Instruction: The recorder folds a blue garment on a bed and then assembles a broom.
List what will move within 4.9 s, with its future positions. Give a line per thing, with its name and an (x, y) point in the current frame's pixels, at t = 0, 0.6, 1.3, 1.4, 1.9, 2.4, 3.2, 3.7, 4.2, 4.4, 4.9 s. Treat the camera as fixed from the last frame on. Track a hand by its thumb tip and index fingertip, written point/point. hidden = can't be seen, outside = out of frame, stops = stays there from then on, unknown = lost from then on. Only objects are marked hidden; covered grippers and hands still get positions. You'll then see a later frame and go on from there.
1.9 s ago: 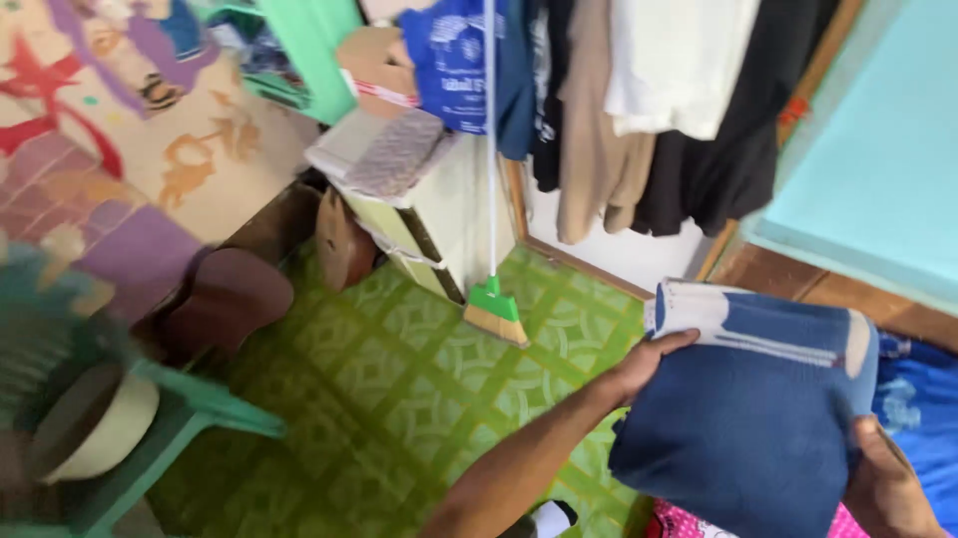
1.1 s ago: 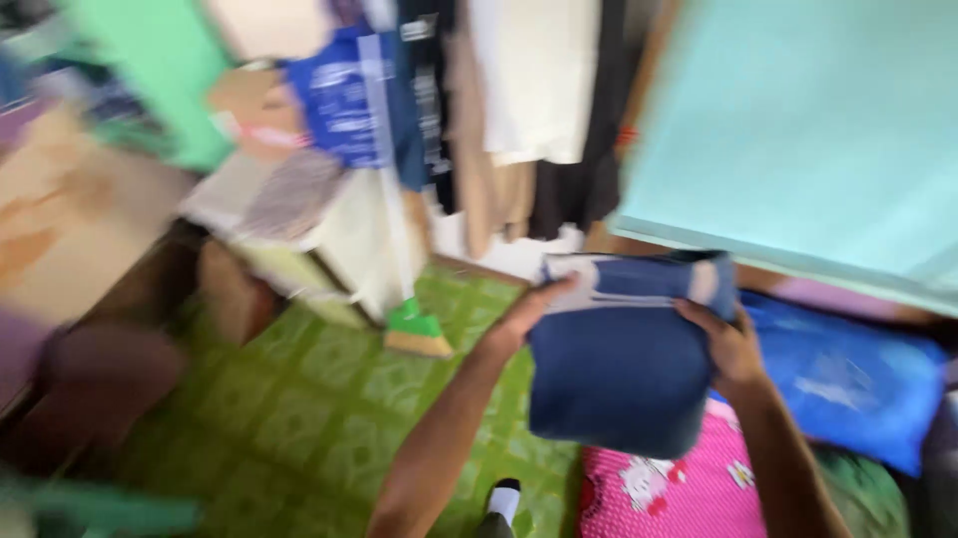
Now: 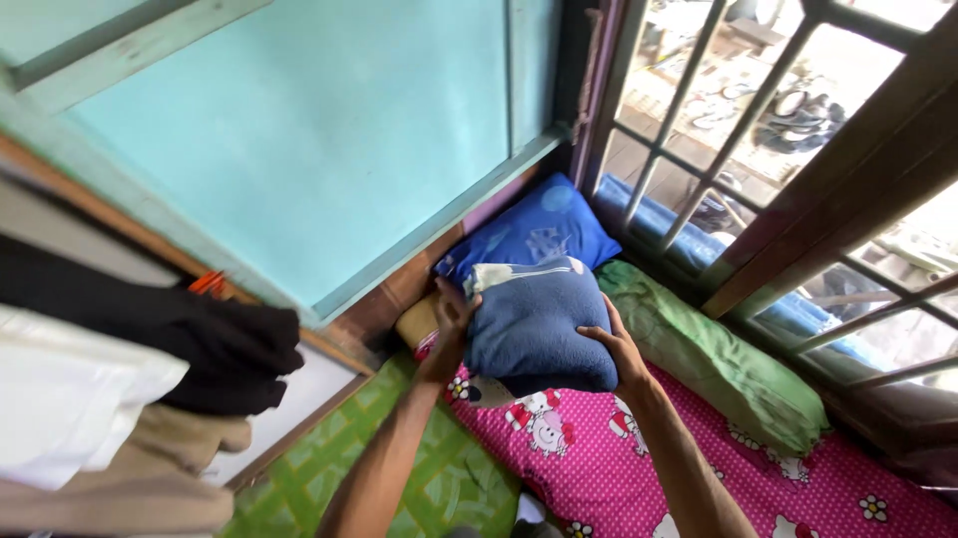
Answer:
folded blue cloth with white pattern: (536, 324) (622, 265) (605, 297) (616, 287) (594, 312) stops
left hand: (480, 300)/(462, 282) (591, 277)/(589, 243) (586, 301)/(594, 273) (594, 297)/(602, 269) (589, 312)/(597, 297) (588, 323)/(598, 309) (583, 410)/(599, 406) (636, 361)/(646, 347) (638, 434)/(654, 418) (616, 496)/(621, 500) (615, 446)/(631, 432)
right hand: (580, 331)/(594, 290) (642, 280)/(674, 257) (616, 321)/(641, 310) (622, 317)/(649, 304) (602, 330)/(616, 321) (593, 321)/(605, 313) (645, 464)/(661, 474) (643, 361)/(657, 361) outside (676, 530)/(693, 537) (632, 442)/(647, 442)

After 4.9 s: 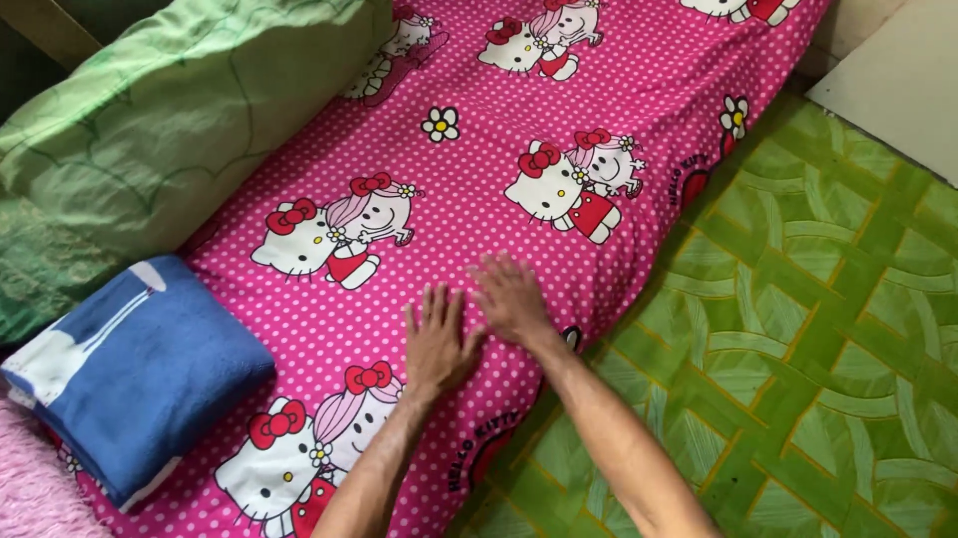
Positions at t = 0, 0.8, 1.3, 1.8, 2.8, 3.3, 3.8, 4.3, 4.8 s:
left hand: (483, 325)/(454, 287) (492, 270)/(479, 279) outside unknown
right hand: (475, 288)/(474, 259) (558, 194)/(555, 194) outside unknown

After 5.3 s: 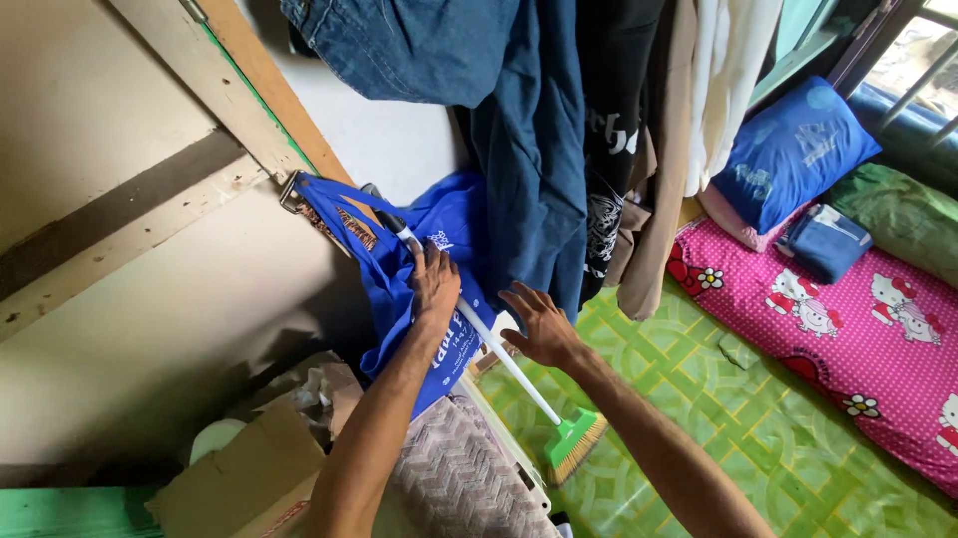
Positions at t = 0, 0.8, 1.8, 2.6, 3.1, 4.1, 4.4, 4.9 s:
green broom with white handle: (479, 326) (504, 358) (667, 435) outside outside outside outside outside
left hand: (450, 270)/(444, 258) (468, 297)/(464, 289) (598, 388)/(596, 377) outside outside outside (890, 383)/(882, 420) (788, 357)/(766, 396)
right hand: (503, 334)/(503, 290) (465, 320)/(469, 298) (591, 394)/(593, 380) outside outside outside (828, 434)/(833, 430) (746, 426)/(747, 409)

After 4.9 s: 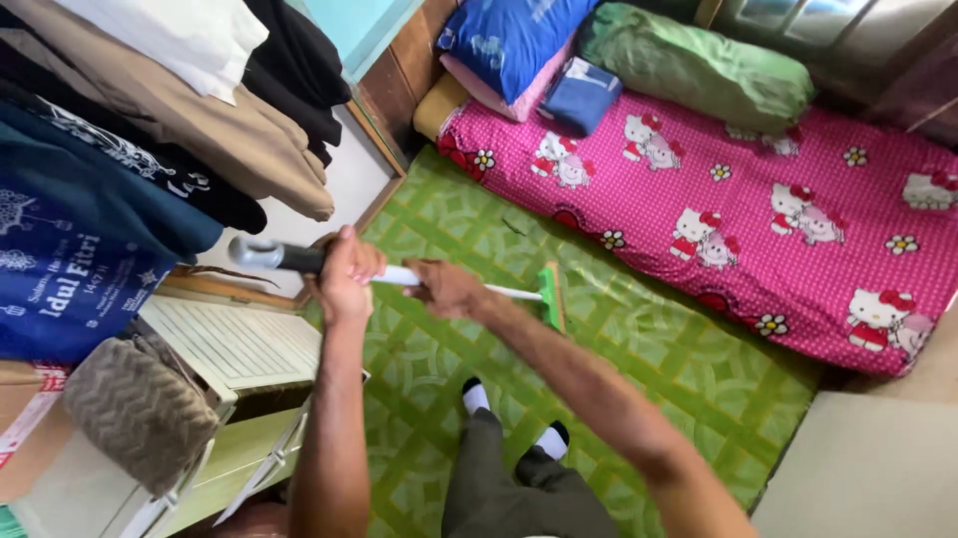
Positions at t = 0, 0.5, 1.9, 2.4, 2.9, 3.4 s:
green broom with white handle: (434, 279) (629, 285) (400, 310) (320, 310) (308, 293) (310, 256)
left hand: (347, 229)/(349, 270) (575, 213)/(562, 247) (342, 273)/(338, 307) (242, 266)/(240, 301) (193, 267)/(188, 253) (235, 279)/(228, 268)
right hand: (405, 291)/(408, 276) (589, 285)/(599, 274) (382, 317)/(390, 300) (319, 321)/(329, 300) (273, 287)/(288, 260) (271, 237)/(288, 216)

